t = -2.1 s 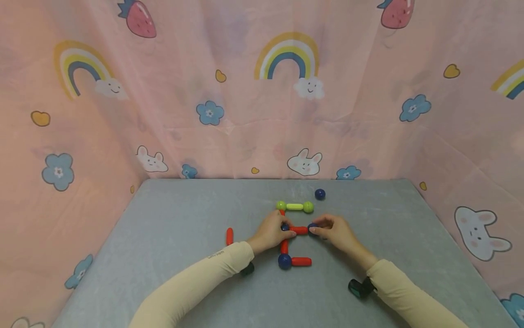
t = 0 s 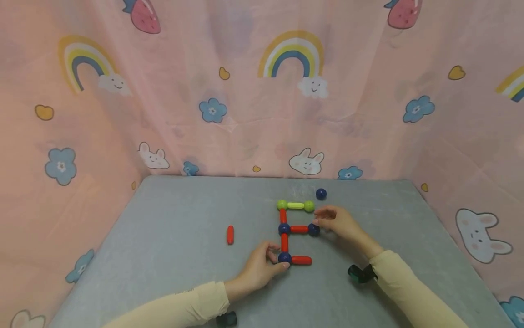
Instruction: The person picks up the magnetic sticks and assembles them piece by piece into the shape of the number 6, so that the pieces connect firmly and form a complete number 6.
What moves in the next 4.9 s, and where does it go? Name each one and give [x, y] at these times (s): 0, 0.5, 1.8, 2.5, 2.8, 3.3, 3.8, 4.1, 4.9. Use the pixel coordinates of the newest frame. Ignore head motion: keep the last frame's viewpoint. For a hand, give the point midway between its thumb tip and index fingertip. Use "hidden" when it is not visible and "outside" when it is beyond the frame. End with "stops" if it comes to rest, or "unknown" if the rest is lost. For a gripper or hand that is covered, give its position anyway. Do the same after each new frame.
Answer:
red magnetic stick: [230, 235] [230, 235] [230, 235] [231, 235] [233, 234] [247, 226] [275, 222] [291, 222] [320, 227]
right hand: [319, 216] [267, 213] [238, 233] [240, 233] [241, 234] [254, 228] [279, 223] [297, 222] [325, 227]

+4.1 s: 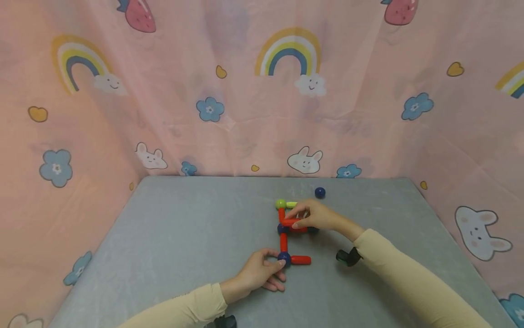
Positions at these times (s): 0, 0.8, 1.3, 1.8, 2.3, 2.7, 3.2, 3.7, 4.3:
red magnetic stick: [290, 222] [318, 227] [325, 231] [325, 235] [323, 240] [323, 241] [320, 244] stops
left hand: [291, 258] [291, 257] [288, 257] [292, 229] [315, 225] stops
right hand: [296, 222] [323, 227] [329, 231] [329, 234] [327, 238] [326, 240] stops

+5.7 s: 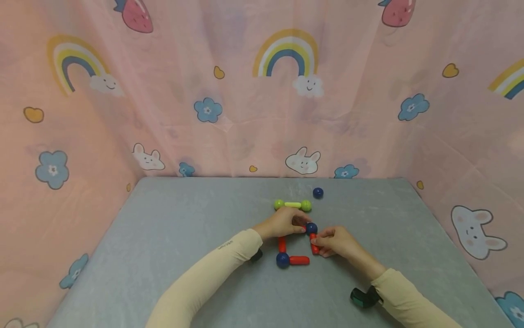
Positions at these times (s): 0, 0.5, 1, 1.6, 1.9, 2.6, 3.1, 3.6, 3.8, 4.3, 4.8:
blue magnetic ball: [318, 193] [318, 193] [318, 193] [318, 193] [318, 193] [319, 194] [324, 201] [328, 214] [330, 221] [330, 239] [325, 251]
left hand: [315, 226] [308, 229] [296, 255] [296, 259] stops
right hand: [319, 241] [323, 240] [334, 211] [328, 189] [326, 190] [327, 192] [331, 197] [335, 210] [337, 216] [335, 234] [331, 246]

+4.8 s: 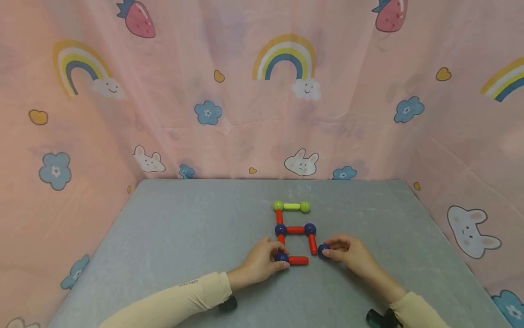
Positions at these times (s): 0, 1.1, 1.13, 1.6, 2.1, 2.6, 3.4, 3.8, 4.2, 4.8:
blue magnetic ball: [323, 251] [318, 259] stops
left hand: [296, 259] [296, 260] [296, 260] [296, 259] [296, 259] [296, 259] [309, 235] [318, 230] stops
right hand: [329, 246] [324, 254] stops

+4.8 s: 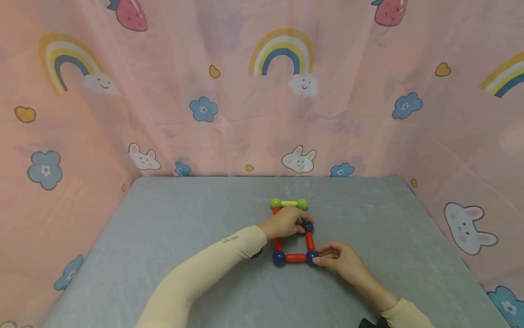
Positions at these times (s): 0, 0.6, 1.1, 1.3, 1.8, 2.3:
red magnetic stick: [310, 241] [310, 241] [310, 241] [310, 241] [305, 237] [293, 228]
blue magnetic ball: [313, 258] [312, 258] [312, 258] [312, 258] [308, 254] [294, 242]
magnetic stick and ball assembly: [292, 229] [292, 229] [292, 229] [292, 229] [288, 225] [276, 215]
left hand: [316, 226] [316, 225] [294, 201] [286, 200] [282, 198] [273, 191]
right hand: [320, 254] [320, 254] [320, 254] [320, 254] [315, 250] [303, 239]

